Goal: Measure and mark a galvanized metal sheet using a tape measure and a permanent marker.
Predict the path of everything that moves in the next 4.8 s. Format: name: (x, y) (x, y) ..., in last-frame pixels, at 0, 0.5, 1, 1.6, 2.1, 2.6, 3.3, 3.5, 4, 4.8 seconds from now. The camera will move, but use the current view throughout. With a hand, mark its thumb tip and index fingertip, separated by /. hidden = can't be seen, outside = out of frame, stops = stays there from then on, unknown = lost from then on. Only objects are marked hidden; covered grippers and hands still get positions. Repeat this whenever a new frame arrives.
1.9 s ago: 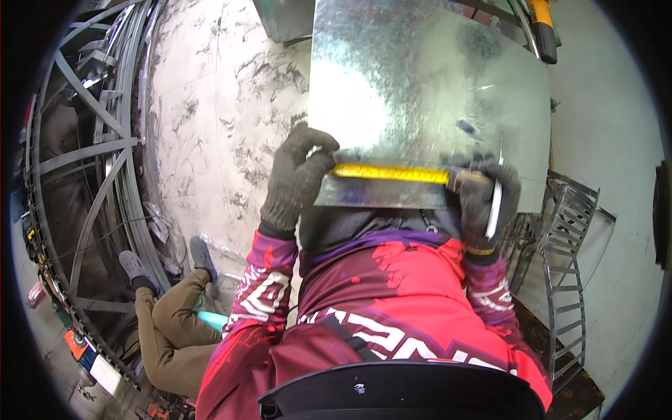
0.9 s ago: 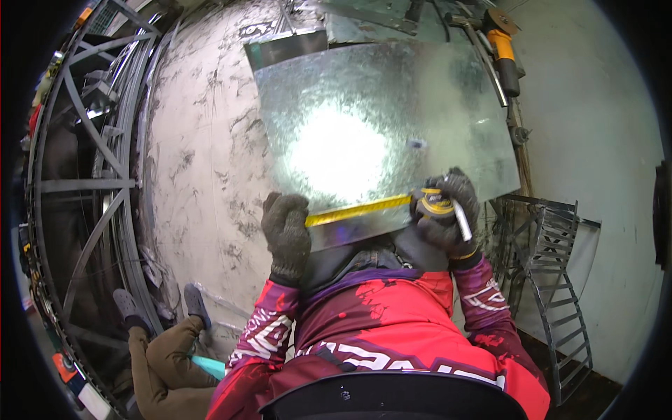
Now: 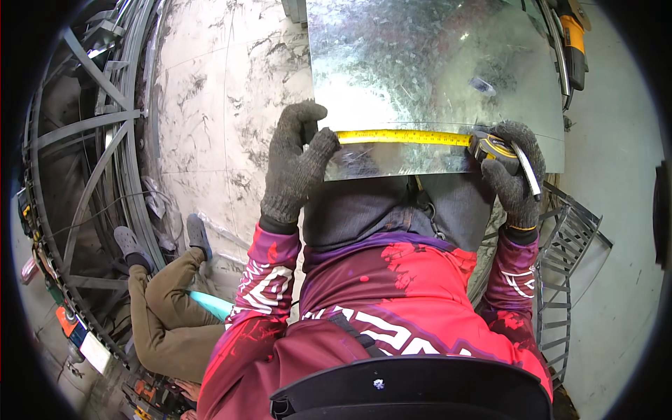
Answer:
yellow and black tape measure: (494, 149) (495, 143) (495, 143) (492, 141) (495, 140) (507, 143) stops
white permanent marker: (526, 168) (529, 167) (528, 165) (524, 164) (487, 175) (449, 152) (469, 148) (478, 151) (448, 156) (445, 168)
left hand: (332, 133)/(323, 115) (337, 138)/(330, 123) (347, 140)/(343, 134) (335, 147)/(342, 127) (339, 145)/(339, 137) (339, 145)/(344, 137) (340, 147)/(347, 138) (340, 146)/(347, 136) (341, 147)/(348, 139) (349, 142)/(353, 136)
right hand: (484, 162)/(499, 131) (489, 150)/(508, 126) (491, 144)/(509, 123) (488, 143)/(505, 123) (456, 137)/(457, 110) (446, 134)/(435, 116) (423, 128)/(418, 120) (425, 130)/(423, 114) (411, 149)/(416, 125) (402, 158)/(410, 150)

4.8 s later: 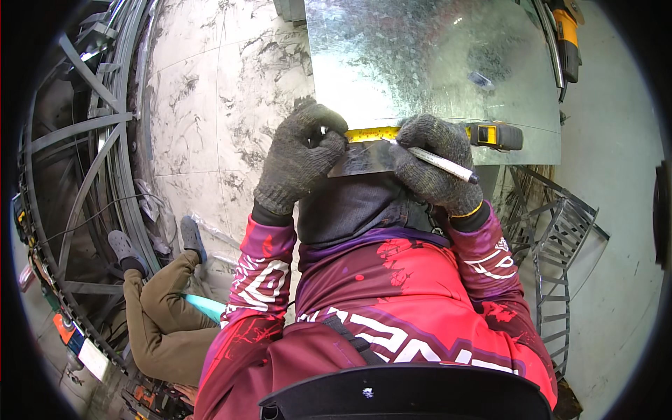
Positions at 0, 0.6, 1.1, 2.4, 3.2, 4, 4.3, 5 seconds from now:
white permanent marker: (437, 162) (434, 164) (430, 168) (428, 174) (428, 173) (427, 173) (433, 169) (515, 155)
right hand: (392, 153)/(400, 144) (390, 157)/(399, 147) (388, 165)/(395, 152) (386, 173)/(391, 154) (386, 172)/(391, 154) (388, 166)/(392, 152) (391, 163)/(397, 149) (482, 133)/(512, 116)

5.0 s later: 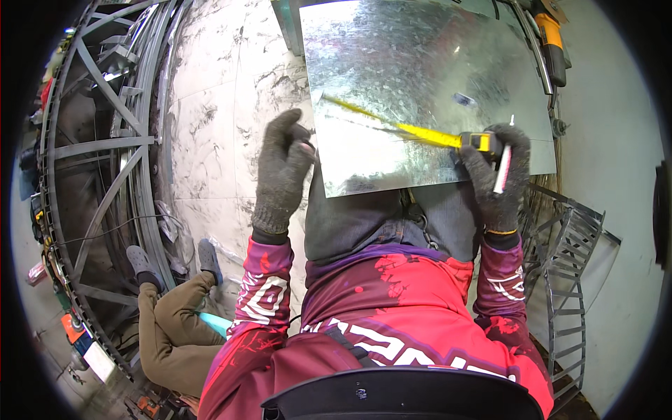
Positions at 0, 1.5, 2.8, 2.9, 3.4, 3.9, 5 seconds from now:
yellow and black tape measure: (480, 144) (502, 93) (518, 90) stops
white permanent marker: (504, 166) (510, 109) (498, 145) (501, 145) (505, 147) (494, 149) (546, 136)
small translucent marker cap: (464, 101) (430, 119) (440, 90) (441, 87) (448, 98) hidden hidden
left hand: (310, 145)/(304, 118) (421, 116)/(425, 114) (436, 90)/(436, 81) (431, 79)/(429, 75) (432, 85)/(433, 85) (451, 121)/(447, 133) outside
right hand: (470, 149)/(497, 127) (487, 96)/(505, 84) (474, 134)/(479, 125) (478, 136)/(481, 124) (485, 136)/(487, 126) (474, 143)/(473, 137) (531, 114)/(540, 98)

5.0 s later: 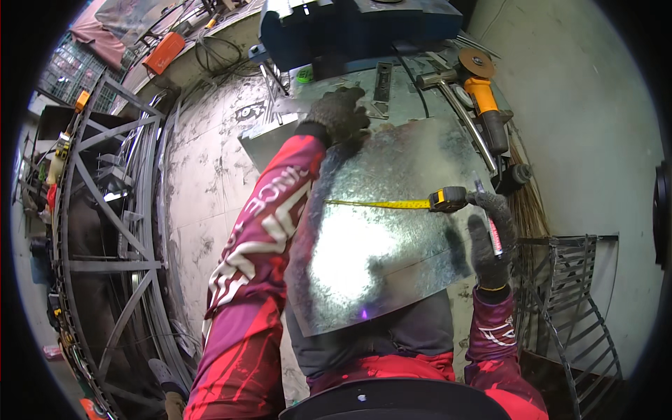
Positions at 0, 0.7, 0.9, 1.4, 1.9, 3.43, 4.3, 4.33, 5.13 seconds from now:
yellow and black tape measure: (448, 199) (444, 130) (416, 96) stops
white permanent marker: (491, 229) (458, 123) (423, 84) (405, 161) (411, 159) (413, 178) (420, 166) (421, 162) (421, 156)
steel try square: (370, 103) (294, 134) (276, 262) (345, 312) (240, 254) (235, 202) (284, 155) (286, 156) (288, 170)
left hand: (370, 117)/(364, 99) (303, 150)/(293, 104) (307, 281)/(294, 233) (361, 331)/(372, 313) (234, 253)/(232, 229) (215, 203)/(218, 180) (275, 137)/(269, 143) (278, 139)/(273, 145) (295, 159)/(279, 146)
right hand: (474, 214)/(479, 195) (445, 124)/(443, 101) (418, 91)/(408, 71) (399, 157)/(392, 137) (402, 160)/(402, 141) (406, 181)/(404, 158) (407, 168)/(408, 156) (407, 165)/(409, 153) (417, 164)/(409, 162)

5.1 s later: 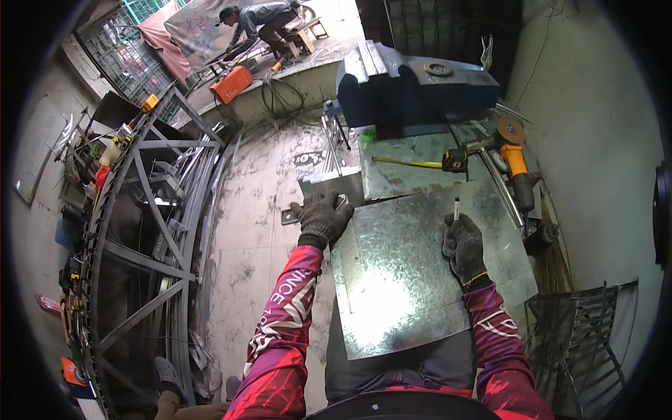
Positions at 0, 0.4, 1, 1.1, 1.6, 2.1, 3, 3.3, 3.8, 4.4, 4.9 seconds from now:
white permanent marker: (457, 212) (429, 203) (421, 221) (435, 212) (373, 310) (373, 312) (371, 314) (373, 315) (368, 317) (369, 313) (377, 297)
steel try square: (340, 215) (341, 215) (339, 211) (339, 211) (337, 209) (337, 209) (336, 207) (339, 210) (334, 208) (333, 207) (335, 200)
left hand: (349, 206)/(335, 193) (360, 221)/(355, 201) (388, 249)/(385, 243) (380, 245)/(380, 237) (332, 235)/(341, 237) (307, 179)/(307, 179) (338, 210)/(329, 204) (336, 202)/(331, 206) (336, 213)/(330, 201) (336, 207)/(331, 196) (336, 200)/(329, 187)
right hand: (453, 219)/(446, 218) (426, 209)/(419, 210) (415, 216)/(411, 222) (435, 209)/(430, 212) (375, 326)/(368, 316) (377, 327)/(371, 320) (379, 333)/(373, 327) (382, 333)/(372, 326) (378, 335)/(364, 324) (378, 328)/(362, 317) (380, 313)/(369, 301)

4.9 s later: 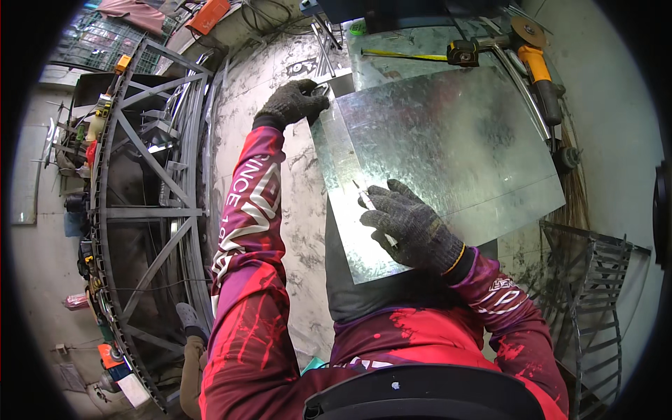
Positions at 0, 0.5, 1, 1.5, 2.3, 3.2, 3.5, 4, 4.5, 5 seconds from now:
right hand: (379, 231)/(366, 219) (380, 240)/(364, 222) (382, 242)/(362, 226) stops

